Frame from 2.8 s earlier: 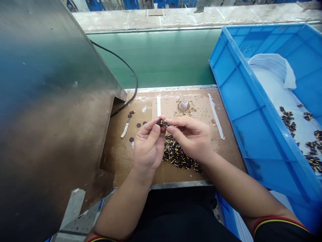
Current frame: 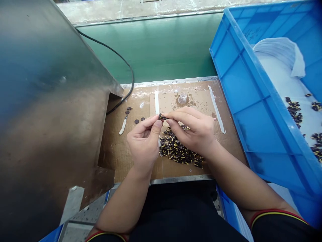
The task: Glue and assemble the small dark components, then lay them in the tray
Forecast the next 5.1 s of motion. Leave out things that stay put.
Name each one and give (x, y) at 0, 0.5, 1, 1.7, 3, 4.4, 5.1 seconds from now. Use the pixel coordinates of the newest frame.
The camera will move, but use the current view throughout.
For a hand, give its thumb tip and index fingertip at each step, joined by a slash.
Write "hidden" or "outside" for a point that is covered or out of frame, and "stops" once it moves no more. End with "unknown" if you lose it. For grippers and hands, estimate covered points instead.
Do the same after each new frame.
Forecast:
dark round disc: (160, 116) (160, 117) (157, 116) (154, 117) (152, 118) (157, 116) (155, 119)
small black and yellow component: (164, 118) (164, 118) (189, 91) (184, 92) (184, 92) (166, 118) (162, 120)
left hand: (162, 121)/(159, 115) (161, 120)/(159, 118) (156, 118)/(156, 116) (157, 119)/(155, 114) (151, 118)/(153, 116) (159, 119)/(156, 117) (154, 121)/(153, 121)
right hand: (171, 121)/(164, 118) (171, 120)/(164, 118) (193, 92)/(191, 87) (188, 92)/(182, 89) (189, 93)/(183, 90) (170, 121)/(171, 116) (168, 125)/(163, 118)

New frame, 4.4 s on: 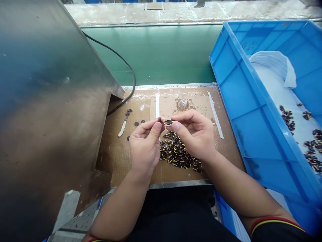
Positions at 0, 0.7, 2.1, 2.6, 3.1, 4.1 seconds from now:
small black and yellow component: (169, 122) (165, 124) (183, 107) (186, 104) (183, 106) (182, 111)
left hand: (161, 123)/(158, 121) (157, 125)/(156, 124) outside/(4, 166) unknown
right hand: (173, 126)/(173, 121) (170, 130)/(166, 122) (185, 110)/(185, 107) (187, 108)/(189, 101) (186, 109)/(185, 104) (186, 117)/(182, 110)

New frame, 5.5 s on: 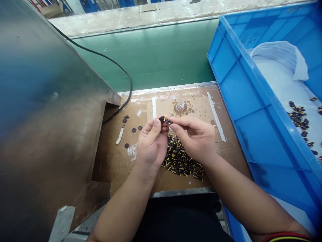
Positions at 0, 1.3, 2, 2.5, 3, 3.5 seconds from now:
dark round disc: (162, 119) (168, 120) stops
left hand: (161, 121)/(161, 119) (168, 125)/(167, 121) (169, 126)/(171, 118) (169, 127)/(170, 122) (168, 127)/(169, 122) (168, 130)/(169, 124)
right hand: (173, 128)/(169, 119) (177, 127)/(170, 123) (176, 123)/(171, 121) (175, 126)/(171, 124) (173, 129)/(170, 127) (176, 131)/(171, 128)

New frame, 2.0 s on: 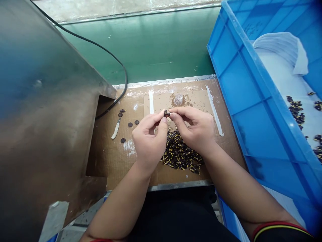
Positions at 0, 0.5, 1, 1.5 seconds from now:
right hand: (174, 116)/(169, 114) (173, 119)/(168, 117) (171, 122)/(167, 120) (173, 124)/(168, 120)

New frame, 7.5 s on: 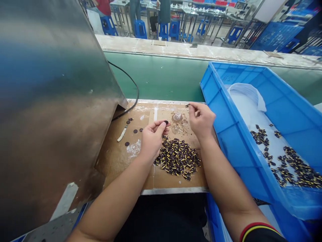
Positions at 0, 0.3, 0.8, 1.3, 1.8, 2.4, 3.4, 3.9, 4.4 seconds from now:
small black and yellow component: (187, 106) (183, 119) (176, 124) (182, 124) (178, 121) (176, 122) (173, 123) stops
right hand: (192, 108)/(188, 105) (187, 118)/(185, 117) (179, 123)/(176, 123) (185, 121)/(185, 123) (179, 124)/(180, 119) (177, 128)/(177, 121) (175, 128)/(173, 123) stops

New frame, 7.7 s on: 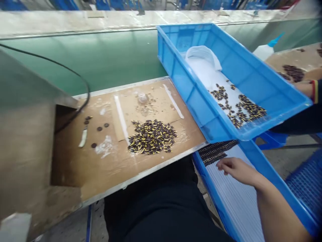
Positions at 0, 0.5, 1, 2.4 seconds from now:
right hand: (219, 165)/(217, 169) (135, 122)/(137, 123) (127, 108)/(129, 106) (142, 87)/(140, 86)

